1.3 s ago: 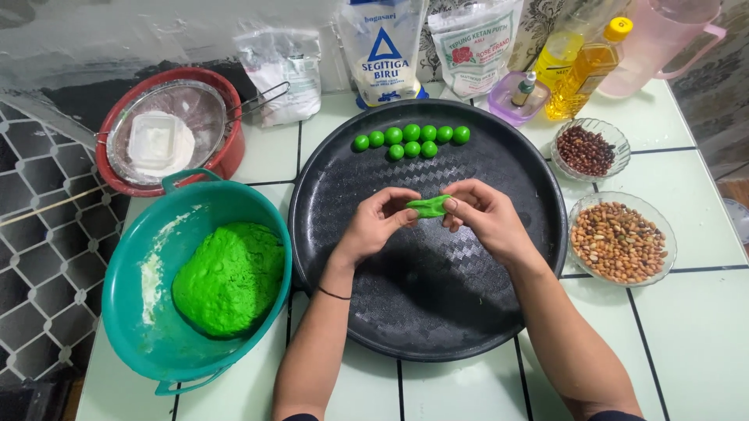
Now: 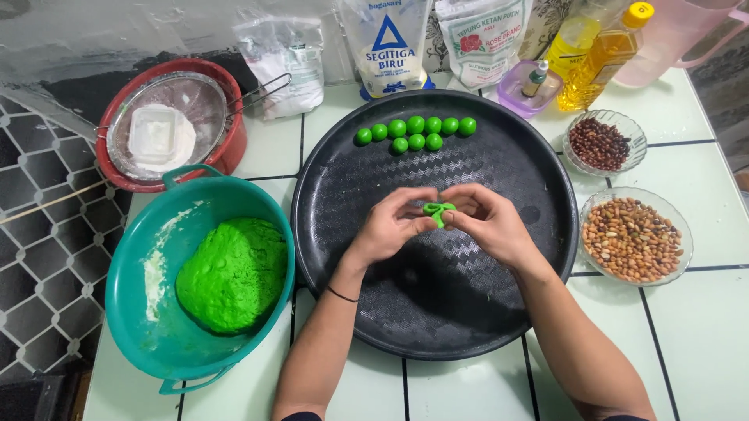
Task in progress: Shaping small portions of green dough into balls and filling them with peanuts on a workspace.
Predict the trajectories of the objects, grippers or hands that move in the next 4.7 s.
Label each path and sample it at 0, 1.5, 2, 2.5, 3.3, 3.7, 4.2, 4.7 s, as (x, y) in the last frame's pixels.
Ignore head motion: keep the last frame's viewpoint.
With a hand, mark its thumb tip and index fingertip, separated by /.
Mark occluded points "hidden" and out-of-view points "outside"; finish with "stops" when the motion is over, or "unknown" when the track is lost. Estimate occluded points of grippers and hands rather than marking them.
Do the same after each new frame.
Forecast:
small piece of green dough: (438, 212) (433, 193) (424, 187) (431, 180) (430, 181) (432, 181) (420, 185) (437, 181)
left hand: (435, 220)/(430, 189) (430, 199)/(429, 189) (421, 185)/(417, 175) (430, 187)/(424, 161) (415, 181)/(423, 178) (426, 188)/(426, 176) (425, 186)/(419, 167) (436, 186)/(436, 170)
right hand: (442, 215)/(443, 193) (445, 194)/(436, 180) (439, 187)/(439, 169) (441, 185)/(440, 157) (446, 184)/(449, 168) (442, 188)/(446, 155) (429, 199)/(425, 165) (441, 189)/(437, 181)

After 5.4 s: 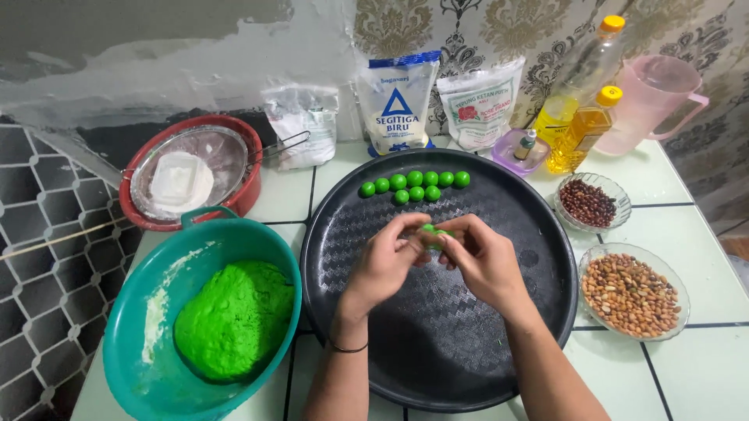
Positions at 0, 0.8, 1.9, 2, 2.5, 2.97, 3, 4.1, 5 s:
left hand: (427, 233)/(432, 229) (433, 237)/(434, 230) (427, 223)/(425, 220) (427, 220)/(423, 219) (432, 225)/(428, 217) (435, 230)/(436, 222) (434, 231)/(436, 224) (434, 235)/(429, 223) (440, 242)/(435, 225)
right hand: (443, 240)/(436, 228) (446, 236)/(441, 216) (442, 230)/(438, 220) (440, 232)/(437, 215) (455, 222)/(443, 210) (454, 225)/(447, 221) (455, 224)/(448, 219) (440, 247)/(437, 218) (448, 238)/(440, 222)

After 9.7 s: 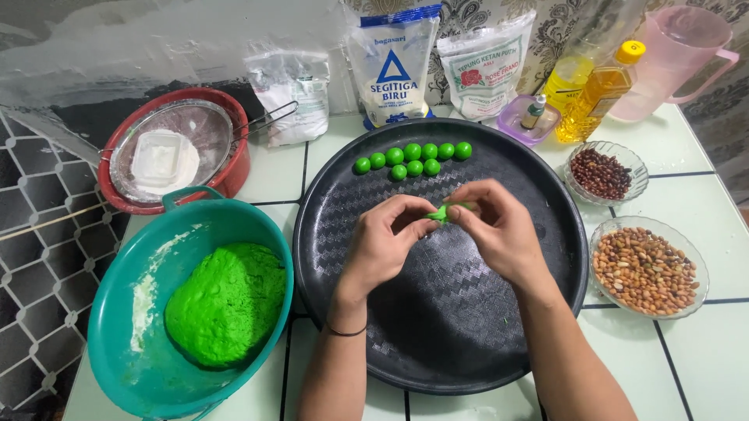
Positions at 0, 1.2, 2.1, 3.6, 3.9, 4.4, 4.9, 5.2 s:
left hand: (436, 220)/(435, 208) (434, 212)/(434, 204) (425, 210)/(427, 199) (429, 216)/(432, 208) (442, 228)/(441, 191) (432, 209)/(432, 198) (431, 208)/(429, 204) (441, 220)/(437, 203)
right hand: (450, 211)/(450, 196) (447, 211)/(441, 192) (455, 207)/(451, 192) (441, 221)/(433, 193) (449, 215)/(446, 201) (448, 218)/(443, 197) stops

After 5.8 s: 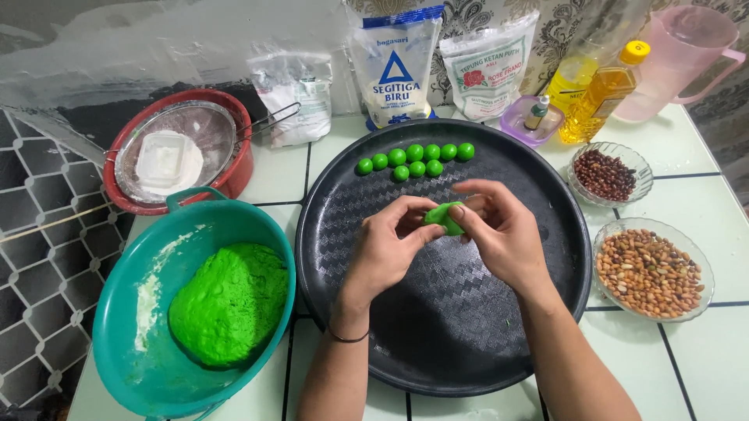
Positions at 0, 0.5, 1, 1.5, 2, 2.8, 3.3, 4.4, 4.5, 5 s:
left hand: (443, 228)/(440, 204) (434, 214)/(430, 200) (439, 226)/(437, 188) (445, 235)/(444, 200) (435, 213)/(432, 214) (426, 210)/(432, 211) (434, 216)/(439, 206) (438, 214)/(436, 215) (436, 212)/(436, 213) (437, 215)/(432, 209)
right hand: (456, 210)/(456, 190) (449, 222)/(447, 186) (454, 209)/(446, 196) (446, 220)/(444, 205) (439, 229)/(434, 200) (448, 220)/(444, 206) (451, 216)/(444, 197) (448, 223)/(442, 195) stops

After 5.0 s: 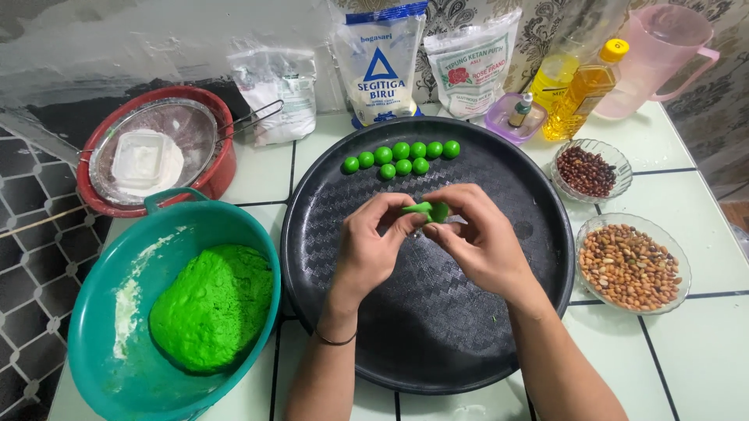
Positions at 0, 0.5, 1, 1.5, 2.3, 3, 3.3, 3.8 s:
left hand: (422, 213)/(417, 206) (426, 215)/(417, 197) (437, 230)/(435, 199) (423, 227)/(424, 199) (432, 221)/(425, 220) (406, 210)/(400, 212) (404, 215)/(402, 217) (416, 217)/(416, 206)
right hand: (436, 221)/(429, 197) (449, 212)/(432, 190) (441, 211)/(439, 221) (439, 214)/(435, 199) (449, 212)/(439, 206) (460, 206)/(448, 203) (457, 202)/(455, 197) (447, 200)/(445, 189)

